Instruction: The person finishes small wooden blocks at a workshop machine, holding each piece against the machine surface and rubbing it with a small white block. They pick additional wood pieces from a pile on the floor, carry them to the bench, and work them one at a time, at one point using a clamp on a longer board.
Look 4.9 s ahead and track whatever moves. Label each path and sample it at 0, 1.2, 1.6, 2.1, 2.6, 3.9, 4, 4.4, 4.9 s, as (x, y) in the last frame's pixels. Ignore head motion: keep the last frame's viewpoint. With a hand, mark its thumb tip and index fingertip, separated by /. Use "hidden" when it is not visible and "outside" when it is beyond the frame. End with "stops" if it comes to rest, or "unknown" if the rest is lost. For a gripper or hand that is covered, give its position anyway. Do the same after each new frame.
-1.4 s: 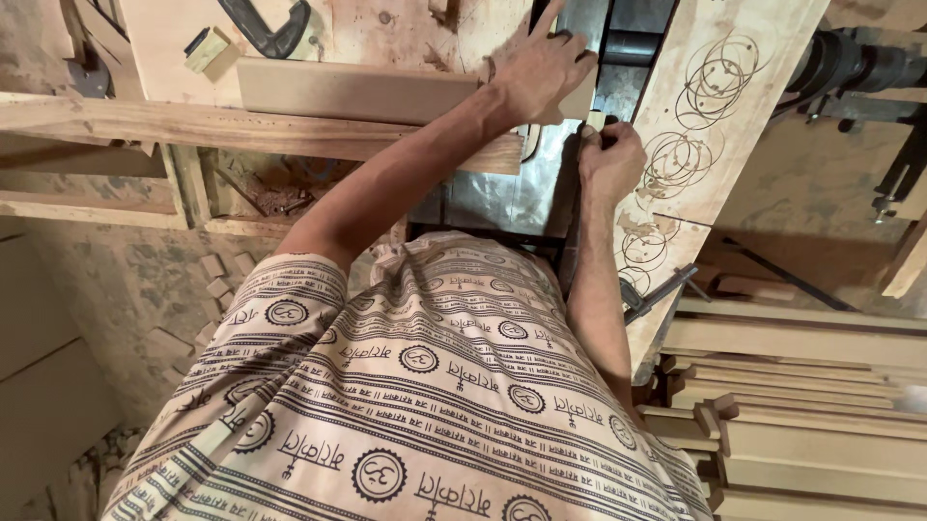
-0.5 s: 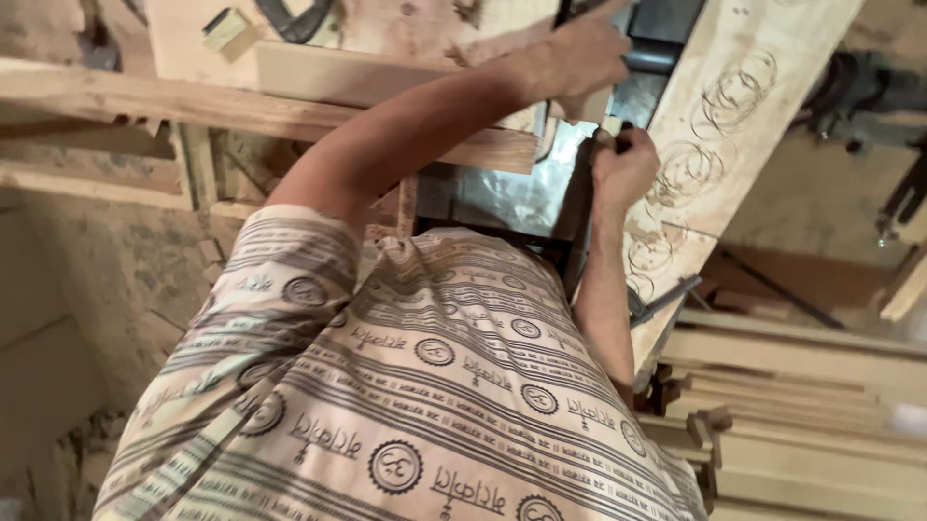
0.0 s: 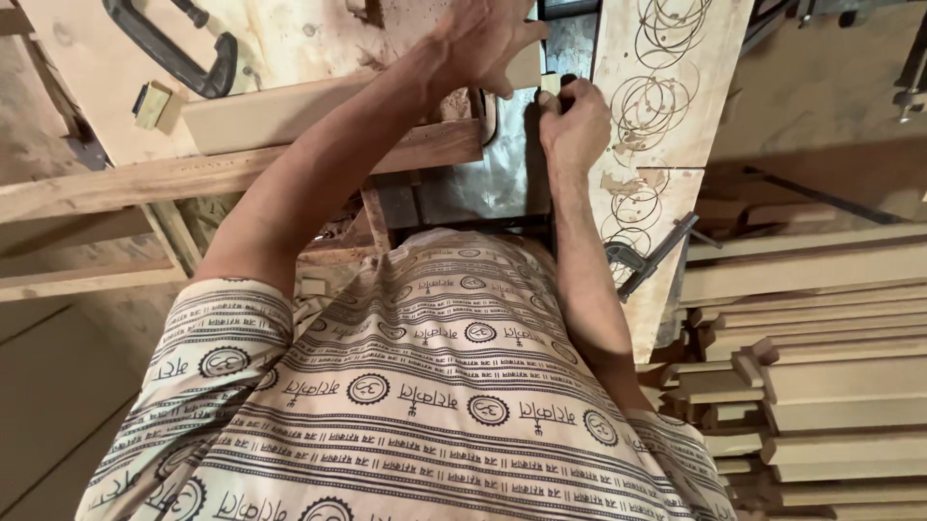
tan rectangular wood block: (517, 65) (533, 53) (534, 52) (521, 50) (521, 56) (516, 70) stops
small pale wood strip: (549, 87) (570, 80) (572, 78) (559, 82) (562, 79) (555, 98) stops
right hand: (547, 99)/(563, 101) (563, 87)/(580, 92) (563, 85)/(581, 91) (552, 89)/(570, 97) (555, 87)/(571, 93) (550, 103)/(573, 93) stops

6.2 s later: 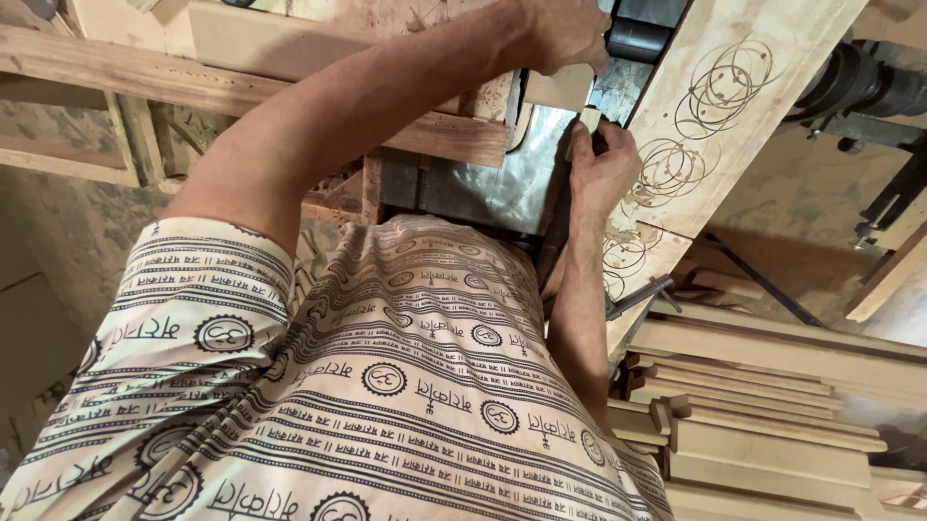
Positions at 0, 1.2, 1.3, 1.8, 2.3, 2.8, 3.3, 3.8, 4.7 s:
tan rectangular wood block: (561, 84) (579, 35) (588, 28) stops
small white glue bottle: hidden hidden hidden outside (604, 38) (592, 86) (589, 101) (587, 107) (536, 167)
left hand: (559, 62)/(600, 70) (586, 27)/outside outside outside (616, 2)/outside (573, 57)/(566, 59) (593, 73)/(570, 78) (606, 75)/(599, 69) (529, 190)/(531, 173)
right hand: (583, 128)/(603, 123) (579, 124)/(594, 117) (580, 122)/(601, 119) (585, 110)/(608, 109) (584, 124)/(603, 124) (587, 125)/(609, 124) (584, 139)/(604, 136) (583, 145)/(603, 141) (602, 114)/(618, 119)

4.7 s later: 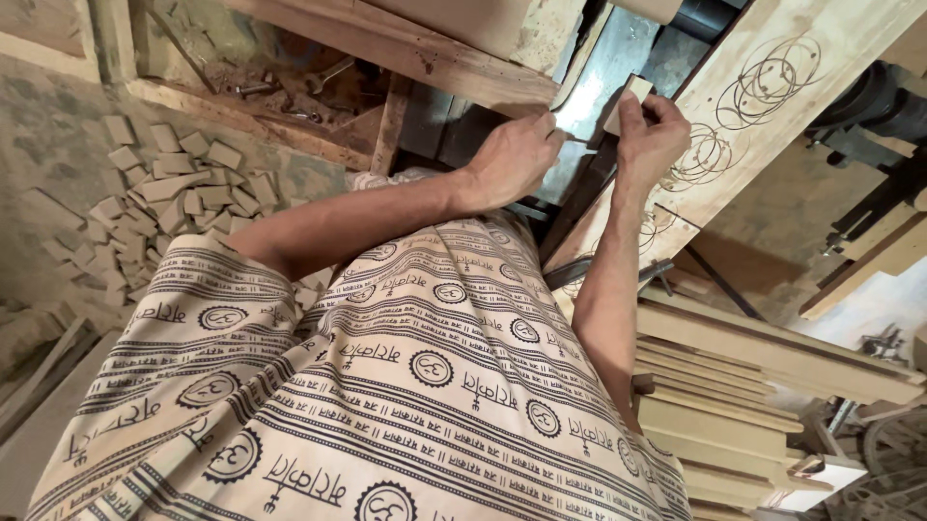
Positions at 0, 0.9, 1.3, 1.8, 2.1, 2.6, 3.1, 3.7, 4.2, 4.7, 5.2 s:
small white glue bottle: (559, 136) (577, 135) (579, 136) (565, 133) (529, 145) (530, 147) (570, 123) (572, 123) (523, 144) (511, 143) (504, 152)
left hand: (548, 159)/(553, 142) (566, 148)/(569, 131) (566, 148)/(569, 133) (566, 158)/(566, 135) (537, 161)/(549, 123) (530, 166)/(540, 130) (558, 148)/(563, 130) (561, 146)/(572, 127) (518, 162)/(533, 136) (505, 156)/(521, 125) (495, 161)/(514, 141)

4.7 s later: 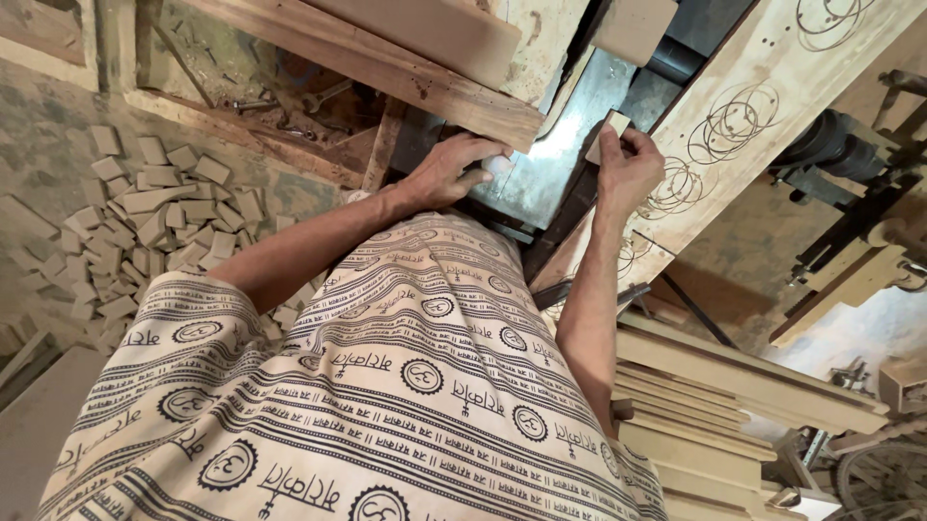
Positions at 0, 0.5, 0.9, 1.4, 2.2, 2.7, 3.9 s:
tan rectangular wood block: (633, 28) (633, 28) (633, 28) (633, 28) (633, 28) (633, 28) (563, 123)
small white glue bottle: (495, 168) (488, 176) (482, 177) (470, 178) (505, 171) (620, 168) (653, 194)
left hand: (489, 180)/(505, 151) (479, 185)/(498, 166) (473, 183)/(488, 166) (467, 185)/(480, 165) (510, 191)/(512, 164) (585, 133)/(610, 116) (534, 118)/(577, 94)
right hand: (608, 127)/(621, 134) (605, 134)/(619, 135) (612, 138)/(619, 140) (586, 151)/(603, 154) (561, 180)/(569, 164) (617, 174)/(633, 164) (644, 187)/(661, 196)

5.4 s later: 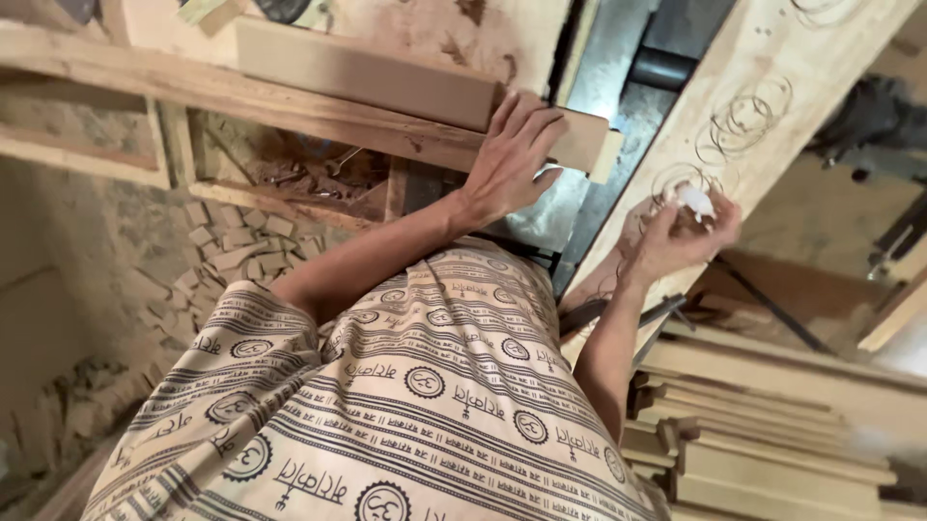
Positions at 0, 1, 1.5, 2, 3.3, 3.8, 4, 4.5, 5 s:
tan rectangular wood block: (577, 140) (559, 137) (558, 133) (560, 129) (581, 134) (585, 127) (584, 128) (562, 161) (371, 53)
left hand: (553, 170)/(560, 123) (542, 188)/(537, 146) (540, 187)/(532, 144) (540, 185)/(532, 143) (559, 160)/(593, 102) (559, 150)/(599, 94) (557, 145)/(600, 95) (552, 191)/(575, 131) (386, 79)/(344, 7)
right hand: (672, 204)/(722, 198) (573, 177)/(592, 106) (569, 172)/(590, 101) (574, 167)/(594, 96) (585, 213)/(619, 185) (588, 213)/(620, 187) (591, 208)/(623, 187) (602, 168)/(617, 161) (604, 160)/(624, 155)

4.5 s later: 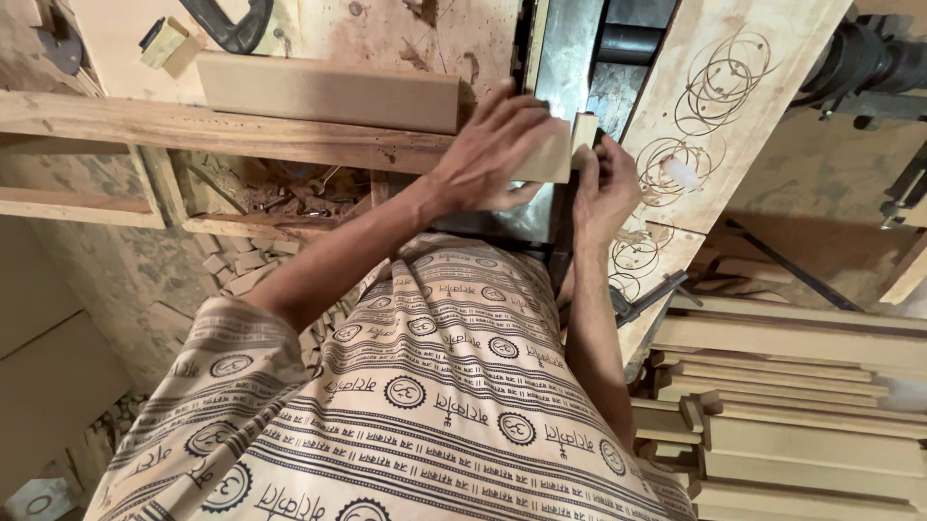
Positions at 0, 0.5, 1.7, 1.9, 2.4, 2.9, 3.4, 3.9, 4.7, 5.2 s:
tan rectangular wood block: (542, 151) (334, 67) (331, 43) stops
small white glue bottle: (681, 174) (681, 174) (680, 171) (681, 171) (621, 201) (573, 206) (572, 205) (585, 211) (644, 103) (625, 93)
left hand: (538, 181)/(552, 118) (358, 90)/(304, 25) (585, 123)/(578, 89) (586, 122)/(578, 89) (588, 121)/(580, 90) (580, 118)/(575, 88) (581, 118)/(575, 90) (590, 117)/(582, 87) (605, 132)/(583, 112) (595, 146)/(571, 127)
right hand: (588, 150)/(604, 140) (590, 142)/(611, 134) (651, 169)/(700, 163) (661, 160)/(697, 156) (609, 193)/(625, 183) (563, 200)/(575, 196) (564, 198)/(573, 194) (577, 200)/(593, 193) (653, 115)/(661, 96) (639, 118)/(642, 97)

